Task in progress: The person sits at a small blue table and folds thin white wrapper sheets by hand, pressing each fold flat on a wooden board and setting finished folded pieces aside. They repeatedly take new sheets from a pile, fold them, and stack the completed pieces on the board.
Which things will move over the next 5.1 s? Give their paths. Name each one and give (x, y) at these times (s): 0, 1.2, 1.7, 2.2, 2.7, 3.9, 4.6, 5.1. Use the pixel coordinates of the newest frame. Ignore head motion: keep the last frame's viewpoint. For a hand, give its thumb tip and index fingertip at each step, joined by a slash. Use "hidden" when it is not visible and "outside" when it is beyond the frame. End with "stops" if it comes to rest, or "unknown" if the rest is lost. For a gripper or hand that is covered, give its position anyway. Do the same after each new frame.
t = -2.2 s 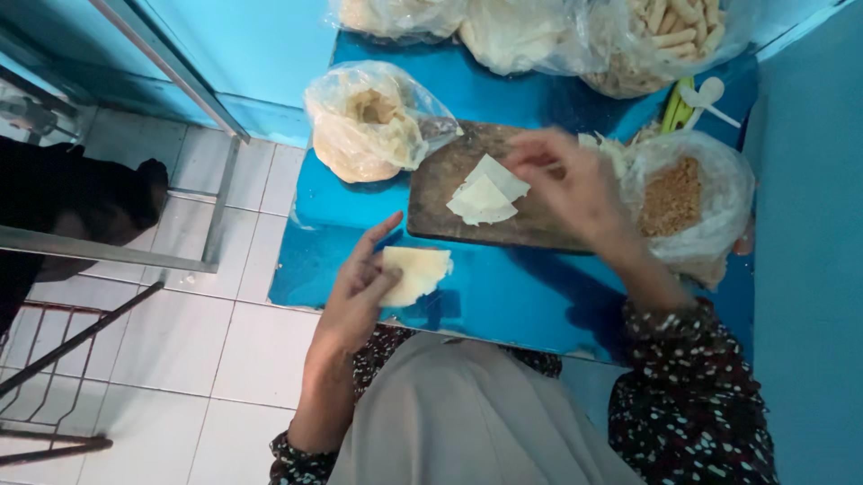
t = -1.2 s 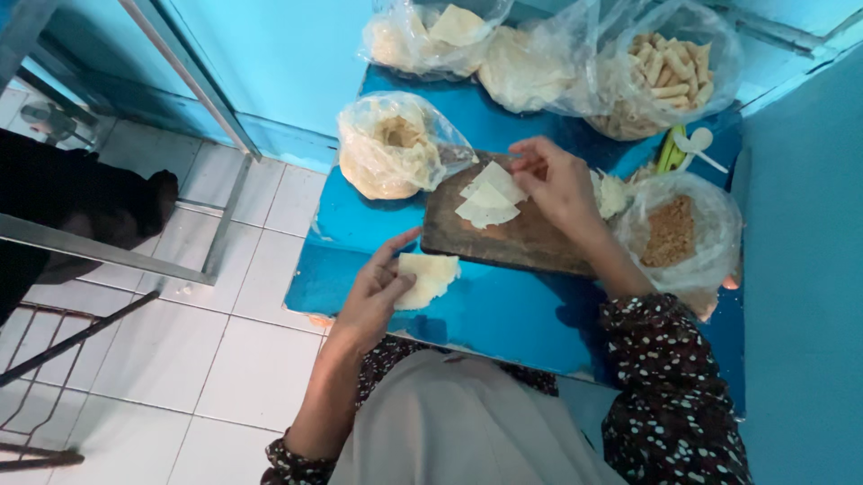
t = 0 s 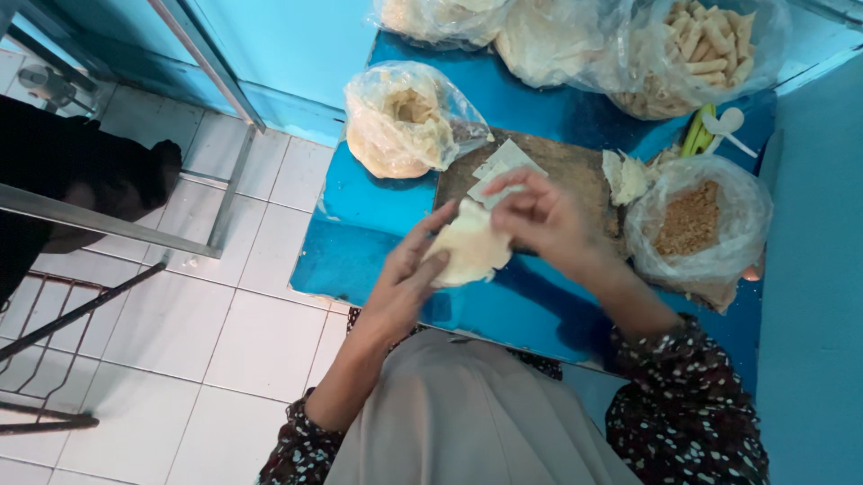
stack of pale wrapper sheets: (465, 248) (386, 233) stops
thin white wrapper sheet: hidden (497, 204) (507, 211) (480, 211) (482, 212) (500, 204) (514, 212) (514, 212)
left hand: (449, 255)/(451, 203) (459, 249)/(468, 213) (496, 237)/(497, 199) (540, 273)/(528, 224) (539, 275)/(517, 225) (541, 273)/(528, 207) (495, 191)/(487, 154) (497, 193)/(486, 159)
right hand: (497, 221)/(490, 194) (505, 228)/(498, 204) (521, 205)/(518, 192) (489, 177)/(453, 144) (482, 180)/(451, 180) (549, 180)/(528, 156) (527, 160)/(513, 141) (536, 168)/(525, 148)

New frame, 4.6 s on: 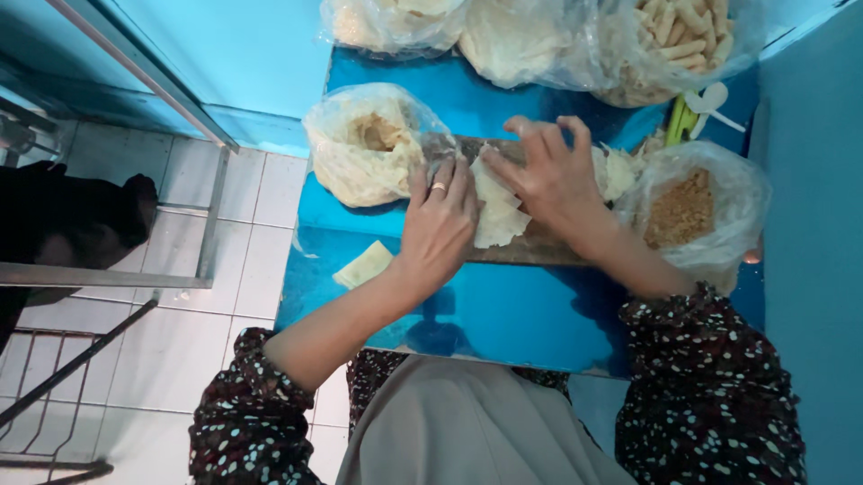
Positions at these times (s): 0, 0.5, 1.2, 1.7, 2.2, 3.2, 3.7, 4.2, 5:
left hand: (477, 204)/(464, 167) (480, 206)/(463, 172) (478, 204)/(463, 175) (475, 202)/(459, 173) (480, 206)/(461, 172) (478, 202)/(465, 195) (471, 219)/(463, 208) (465, 223)/(461, 208) (482, 225)/(469, 205)
right hand: (506, 169)/(489, 152) (516, 178)/(502, 159) (526, 211)/(496, 187) (493, 144)/(448, 134) (451, 125)/(433, 118) (527, 214)/(507, 202) (521, 197)/(492, 163) (537, 215)/(498, 189) (784, 192)/(828, 162)

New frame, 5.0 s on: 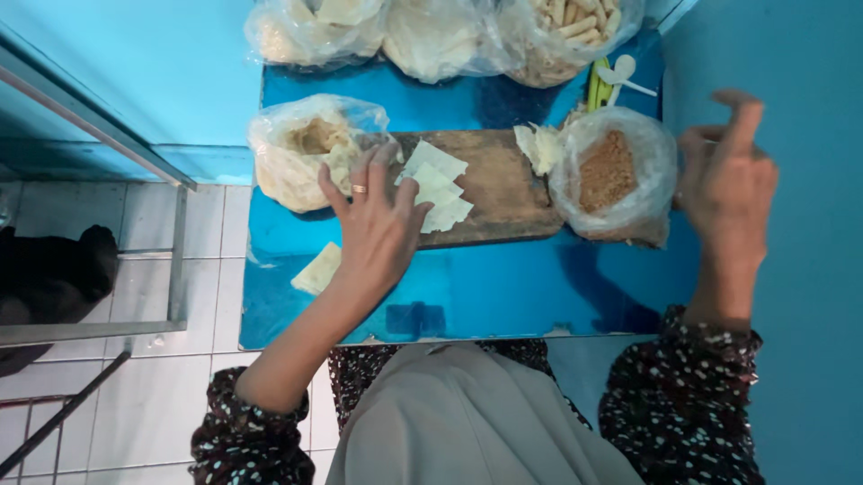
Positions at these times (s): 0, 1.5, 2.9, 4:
left hand: (426, 210)/(410, 193) (393, 235)/(381, 230) (403, 223)/(398, 219) (418, 220)/(422, 203)
right hand: (687, 140)/(715, 107) (586, 187)/(600, 131) (453, 207)/(450, 161) (454, 209)/(457, 158)

